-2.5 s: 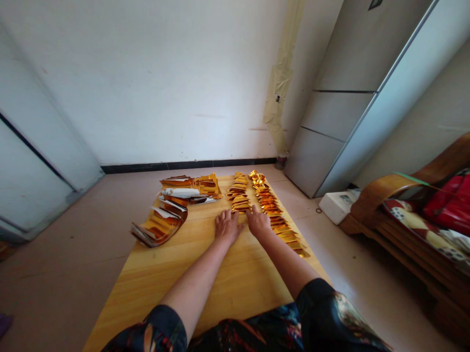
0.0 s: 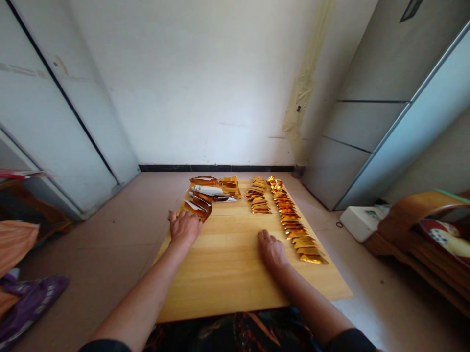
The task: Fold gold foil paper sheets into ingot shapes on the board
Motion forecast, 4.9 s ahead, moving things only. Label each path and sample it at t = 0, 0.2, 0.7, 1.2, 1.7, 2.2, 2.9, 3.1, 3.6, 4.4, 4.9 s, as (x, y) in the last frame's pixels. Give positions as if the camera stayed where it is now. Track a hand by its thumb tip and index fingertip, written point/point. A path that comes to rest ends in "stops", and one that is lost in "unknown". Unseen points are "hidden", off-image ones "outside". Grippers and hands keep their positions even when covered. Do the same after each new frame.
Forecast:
gold foil paper sheet with white back: hidden hidden hidden hidden hidden hidden (220, 213) (237, 231) (246, 239) (241, 240) (241, 235)
left hand: (201, 222)/(196, 223) (199, 224)/(193, 223) (192, 224)/(194, 231) (194, 224)/(195, 231) (197, 223)/(197, 226) (195, 222)/(197, 229) (215, 217)/(216, 215) (230, 222)/(230, 216) (239, 238)/(235, 222) (227, 249)/(241, 240) (238, 249)/(242, 247)
right hand: (266, 241)/(261, 241) (266, 242)/(261, 240) (264, 241)/(260, 241) (263, 241)/(260, 240) (264, 242)/(260, 240) (264, 241)/(260, 240) (264, 241)/(260, 241) (255, 241)/(253, 246) (253, 230)/(254, 221) (249, 228)/(244, 215) (244, 235)/(242, 227)

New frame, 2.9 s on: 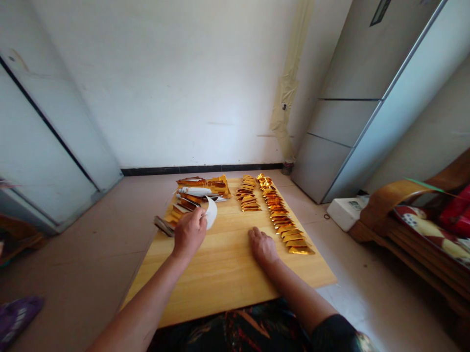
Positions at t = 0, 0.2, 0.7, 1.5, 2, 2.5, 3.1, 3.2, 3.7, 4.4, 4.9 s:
gold foil paper sheet with white back: (209, 213) (227, 230) (236, 238) (232, 239) (232, 234) stops
left hand: (203, 218)/(205, 215) (219, 222)/(219, 216) (229, 237)/(226, 221) (218, 249)/(232, 239) (229, 248)/(233, 246) (225, 240)/(226, 243) (223, 236)/(222, 221) (223, 236)/(222, 221) (224, 235)/(225, 232) (223, 234)/(224, 232) (225, 237)/(223, 234)
right hand: (254, 238)/(251, 238) (245, 239)/(245, 244) (243, 228)/(244, 219) (239, 226)/(235, 214) (235, 234)/(232, 226) (242, 236)/(236, 235) (240, 225)/(240, 227) stops

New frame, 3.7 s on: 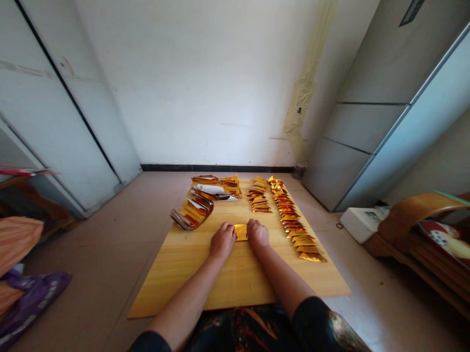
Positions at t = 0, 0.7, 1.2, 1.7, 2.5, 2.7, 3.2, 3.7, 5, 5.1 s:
right hand: (250, 226)/(250, 227) (251, 227)/(250, 227) (250, 227)/(250, 227) (251, 226)/(250, 227) (240, 237)/(238, 236) (241, 237)/(242, 235) (238, 240)/(241, 236) (246, 241)/(245, 237) (245, 240)/(245, 243) (245, 240)/(244, 242)

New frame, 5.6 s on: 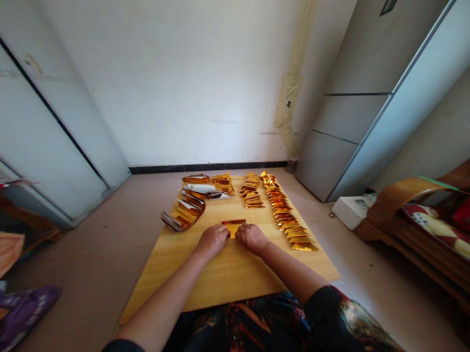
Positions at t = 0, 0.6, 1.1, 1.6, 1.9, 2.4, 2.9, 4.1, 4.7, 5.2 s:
left hand: (226, 236)/(229, 237) (228, 239)/(228, 237) (226, 233)/(230, 235) (223, 227)/(225, 229) (222, 227)/(225, 220) (222, 227)/(225, 218) (225, 228)/(229, 227) (230, 232)/(234, 227) (225, 236)/(232, 230) (219, 239)/(227, 234)
right hand: (239, 237)/(239, 239) (238, 236)/(238, 237) (242, 237)/(238, 235) (244, 223)/(241, 225) (242, 222)/(243, 220) (242, 223)/(244, 219) (242, 223)/(244, 220) (244, 226)/(242, 228) (241, 225)/(238, 226) (229, 230)/(236, 223)

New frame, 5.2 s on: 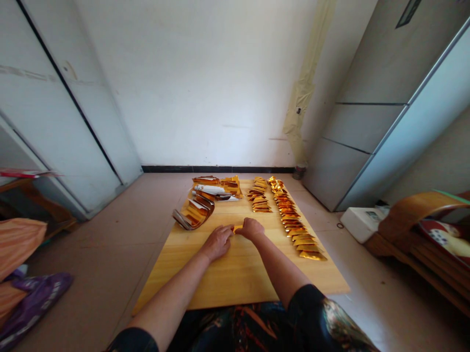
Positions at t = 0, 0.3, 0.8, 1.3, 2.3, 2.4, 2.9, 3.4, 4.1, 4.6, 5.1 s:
right hand: (236, 232)/(243, 226) (234, 233)/(243, 224) (245, 234)/(246, 229) (255, 234)/(254, 230) (252, 230)/(251, 223) (252, 230)/(251, 224) (254, 233)/(250, 234) (249, 238)/(247, 237) (252, 235)/(247, 235) (252, 234)/(249, 234) (245, 243)/(244, 245)

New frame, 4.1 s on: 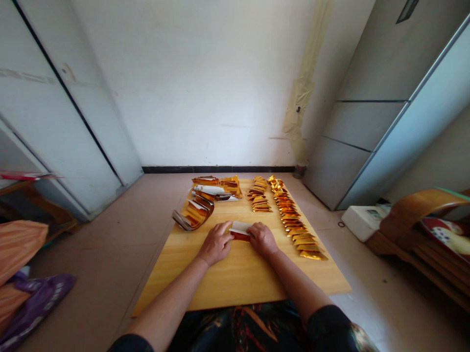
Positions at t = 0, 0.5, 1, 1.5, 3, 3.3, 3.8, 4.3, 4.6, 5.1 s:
left hand: (227, 242)/(235, 239) (228, 242)/(236, 239) (228, 243)/(235, 236) (232, 240)/(236, 232) (236, 229)/(233, 231) (236, 229)/(233, 228) (235, 227)/(233, 228) (235, 227)/(235, 226) (240, 229)/(242, 231) (238, 236)/(240, 239)
right hand: (253, 235)/(247, 235) (253, 234)/(249, 234) (246, 243)/(244, 245) (246, 238)/(245, 240) (253, 230)/(256, 232) (253, 229)/(256, 228) (252, 229)/(256, 227) (252, 228)/(256, 226) (252, 227)/(251, 228) (252, 227)/(249, 228)

